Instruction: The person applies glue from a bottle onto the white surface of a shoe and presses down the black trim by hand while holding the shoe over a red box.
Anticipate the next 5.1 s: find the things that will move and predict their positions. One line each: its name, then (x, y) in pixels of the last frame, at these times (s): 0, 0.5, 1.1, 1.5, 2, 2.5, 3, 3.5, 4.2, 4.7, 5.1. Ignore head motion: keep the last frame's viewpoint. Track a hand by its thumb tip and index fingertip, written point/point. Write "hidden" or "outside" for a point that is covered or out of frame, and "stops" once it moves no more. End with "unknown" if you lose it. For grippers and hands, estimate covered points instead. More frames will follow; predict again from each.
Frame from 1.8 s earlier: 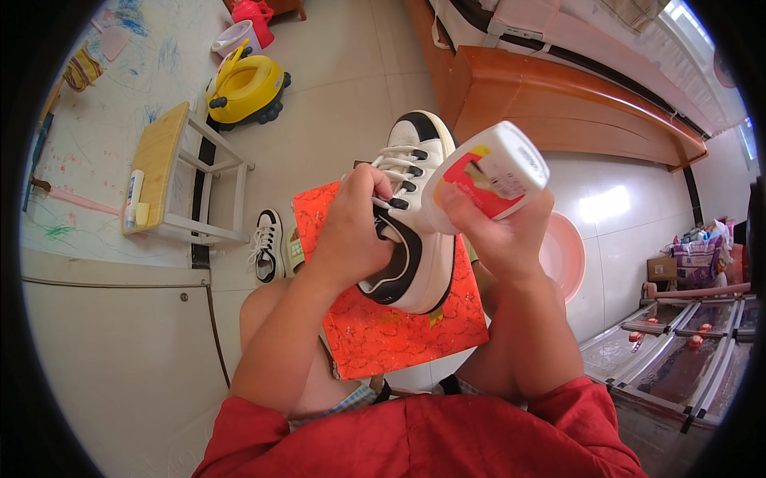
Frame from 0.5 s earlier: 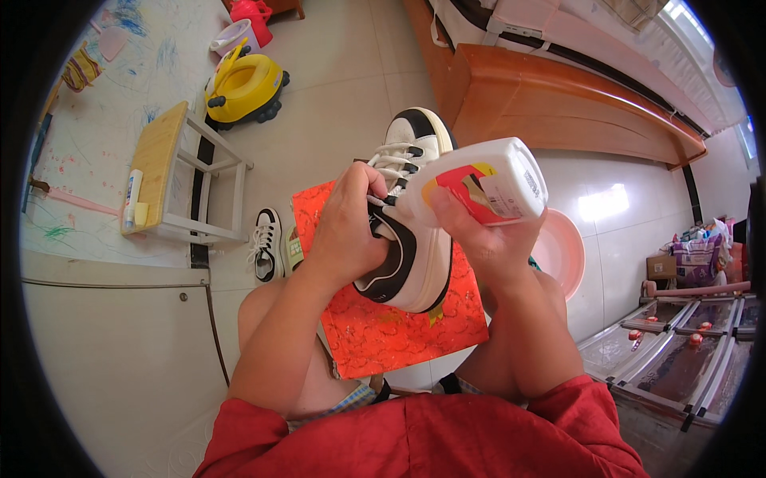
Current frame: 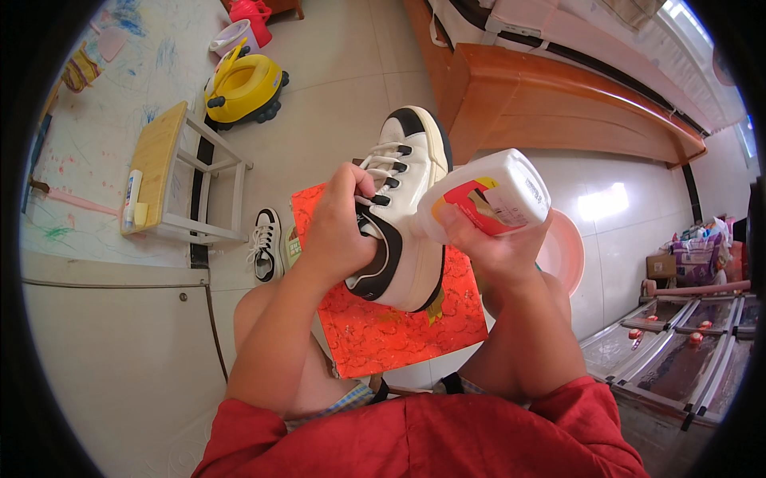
white and black sneaker: (402, 209) (400, 209) (394, 202) (391, 192) (387, 191) (390, 190) (402, 191) (398, 190) (388, 177) (390, 174) (389, 170)
white bottle with red label: (485, 197) (472, 202) (475, 191) (464, 178) (464, 182) (467, 198) (486, 178) (476, 186) (475, 179) (473, 178) (469, 174)
left hand: (385, 220)/(367, 189) (378, 221)/(366, 191) (356, 208)/(360, 183) (354, 201)/(359, 170) (354, 213)/(342, 204) (361, 216)/(362, 214) (402, 235)/(390, 225) (388, 232)/(395, 221) (375, 213)/(377, 202) (378, 210)/(381, 190) (376, 209)/(381, 187)
right hand: (439, 214)/(456, 181) (423, 223)/(441, 182) (430, 199)/(446, 163) (421, 189)/(438, 165) (424, 192)/(439, 170) (425, 214)/(438, 186) (442, 183)/(459, 157) (437, 199)/(450, 178) (436, 183)/(450, 155) (435, 183)/(448, 154) (441, 176)/(451, 150)

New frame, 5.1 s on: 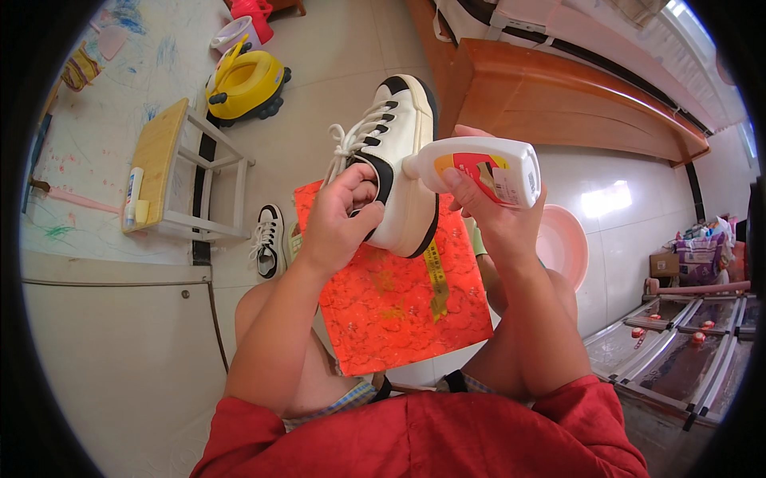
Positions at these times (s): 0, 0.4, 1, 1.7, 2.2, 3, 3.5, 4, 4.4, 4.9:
white bottle with red label: (475, 170) (468, 172) (464, 190) (459, 199) (465, 187) (467, 181) (470, 181) (471, 183) (475, 177) (480, 178)
left hand: (380, 205)/(385, 182) (374, 205)/(382, 182) (371, 204)/(380, 198) (366, 223)/(381, 196) (368, 219)/(378, 189) (373, 221)/(379, 195) (374, 225)/(380, 196) (378, 234)/(384, 200) stops
right hand: (447, 172)/(457, 146) (436, 178)/(448, 147) (428, 199)/(434, 165) (417, 206)/(422, 175) (425, 191)/(435, 157) (440, 190)/(446, 158) (437, 188)/(445, 157) (432, 192)/(442, 161) (431, 191)/(444, 158) (436, 188)/(453, 154)

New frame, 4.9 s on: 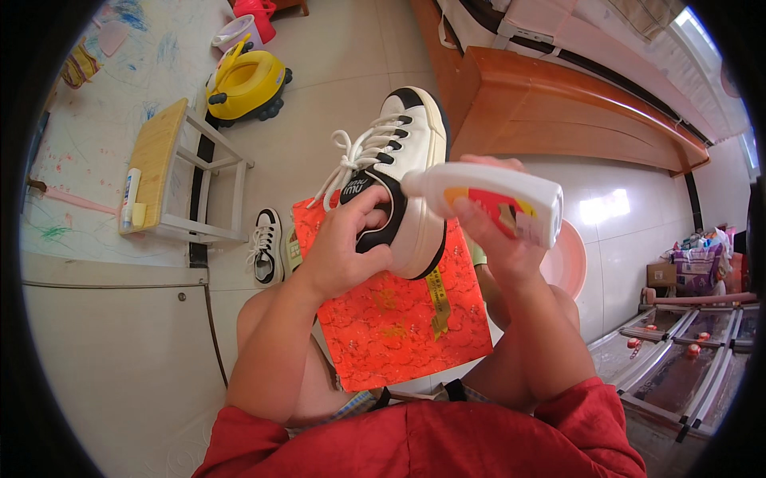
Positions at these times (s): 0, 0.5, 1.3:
white bottle with red label: (488, 200) (484, 203) (472, 142)
left hand: (386, 252)/(391, 213) (385, 252)/(393, 211) (413, 253)/(414, 197)
right hand: (443, 208)/(462, 173) (441, 215)/(462, 180) (423, 162)/(450, 124)

